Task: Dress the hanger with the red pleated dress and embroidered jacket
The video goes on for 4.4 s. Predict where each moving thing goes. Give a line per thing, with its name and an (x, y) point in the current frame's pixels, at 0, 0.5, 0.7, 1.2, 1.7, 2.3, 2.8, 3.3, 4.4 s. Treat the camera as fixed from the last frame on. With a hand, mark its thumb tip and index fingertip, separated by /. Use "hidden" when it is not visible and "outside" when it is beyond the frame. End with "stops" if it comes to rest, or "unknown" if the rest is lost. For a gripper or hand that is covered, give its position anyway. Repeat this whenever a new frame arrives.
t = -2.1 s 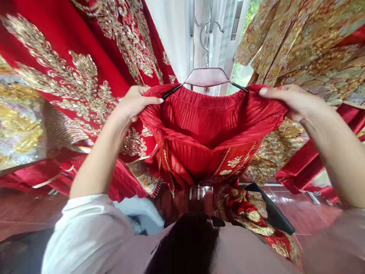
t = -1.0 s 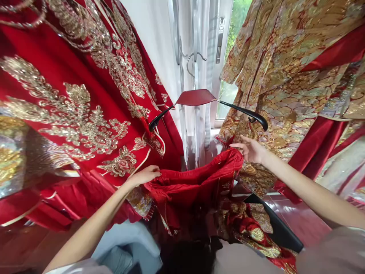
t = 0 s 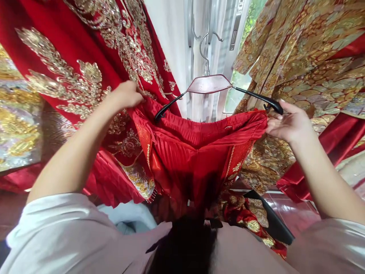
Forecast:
red pleated jacket with gold embroidery: (197, 156) (203, 155) (201, 155) (207, 152) (211, 148) (206, 145) (213, 146) hidden (201, 150)
maroon and black clothes hanger: (209, 84) (205, 85) (205, 85) (202, 85) (202, 86) (200, 85) (201, 86) (202, 85) (204, 85)
left hand: (144, 101)/(141, 100) (168, 113)/(169, 101) (180, 128)/(183, 122) (234, 83)/(229, 86) (235, 85)/(230, 88) (228, 84)/(227, 87) (228, 83)/(228, 87) (232, 81)/(235, 86) (168, 101)/(162, 109)
right hand: (274, 104)/(281, 113) (261, 110)/(265, 121) (260, 109)/(264, 122) (265, 108)/(263, 122) (277, 98)/(280, 92) (238, 128)/(229, 128) (296, 87)/(296, 82) unknown

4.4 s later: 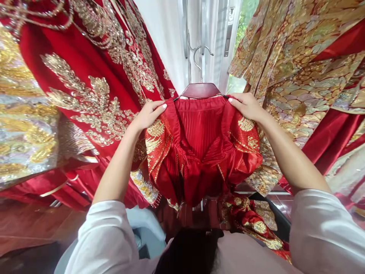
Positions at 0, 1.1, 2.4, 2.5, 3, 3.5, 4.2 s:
left hand: (168, 107)/(163, 115) (172, 101)/(173, 107) (174, 107)/(172, 115) (174, 108)/(173, 112) (227, 90)/(223, 94) (222, 94)/(218, 95) (223, 93)/(218, 95)
right hand: (228, 101)/(227, 106) (229, 89)/(229, 102) (234, 100)/(235, 106) (237, 101)/(238, 101) (226, 119)/(231, 112) (241, 99)/(246, 103) (244, 117)/(236, 107)

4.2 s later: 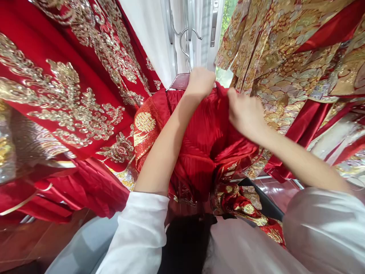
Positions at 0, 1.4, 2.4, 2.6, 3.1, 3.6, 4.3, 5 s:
left hand: (213, 84)/(208, 87) (167, 98)/(164, 92) (162, 103)/(161, 105) (163, 90)/(150, 104) (166, 86)/(153, 102) (158, 84)/(163, 95) (161, 89)/(160, 103) (156, 107)/(151, 99)
right hand: (234, 109)/(226, 99) (234, 98)/(231, 95) (230, 93)/(225, 90) (224, 93)/(219, 94) (209, 77)/(220, 90) (220, 90)/(216, 93) (226, 87)/(239, 100) unknown

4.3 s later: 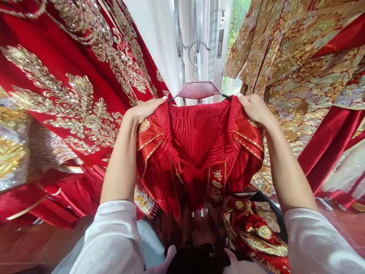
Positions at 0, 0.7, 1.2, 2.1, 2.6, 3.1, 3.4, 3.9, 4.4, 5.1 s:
left hand: (168, 97)/(167, 111) (163, 115)/(158, 107) (162, 116)/(156, 107) (198, 186)/(200, 188) (199, 188)/(201, 193) (198, 188)/(203, 191) (194, 181)/(190, 174) (196, 180)/(200, 178) (194, 168)/(198, 167) (197, 174)/(201, 175)

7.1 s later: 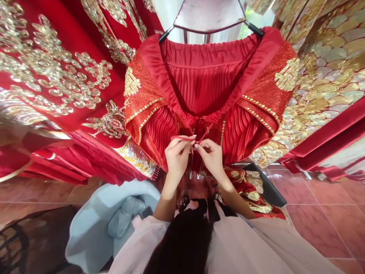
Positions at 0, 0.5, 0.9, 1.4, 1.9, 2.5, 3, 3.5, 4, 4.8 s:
red pleated jacket with gold embroidery: (205, 110) (205, 109) (206, 111) (207, 110) (205, 112) (203, 116) stops
left hand: (192, 141)/(196, 140) (196, 136)/(183, 136) (168, 143)/(157, 143) (186, 140)/(191, 139) (146, 103)/(142, 118) (194, 105)/(195, 109) (187, 77)/(173, 85) (172, 92)/(173, 94) (207, 86)/(206, 90) (188, 93)/(187, 96)
right hand: (196, 146)/(197, 150) (195, 146)/(197, 150) (192, 148)/(192, 151) (194, 147)/(194, 151) (241, 112)/(242, 103) (210, 104)/(210, 107) (227, 82)/(241, 100) (211, 109)/(214, 113) (208, 83)/(199, 83) (224, 95)/(224, 96)

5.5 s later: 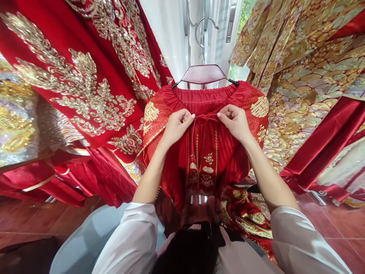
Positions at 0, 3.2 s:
red pleated jacket with gold embroidery: (205, 139) (202, 128)
left hand: (195, 115)/(188, 123) (184, 148)/(164, 138)

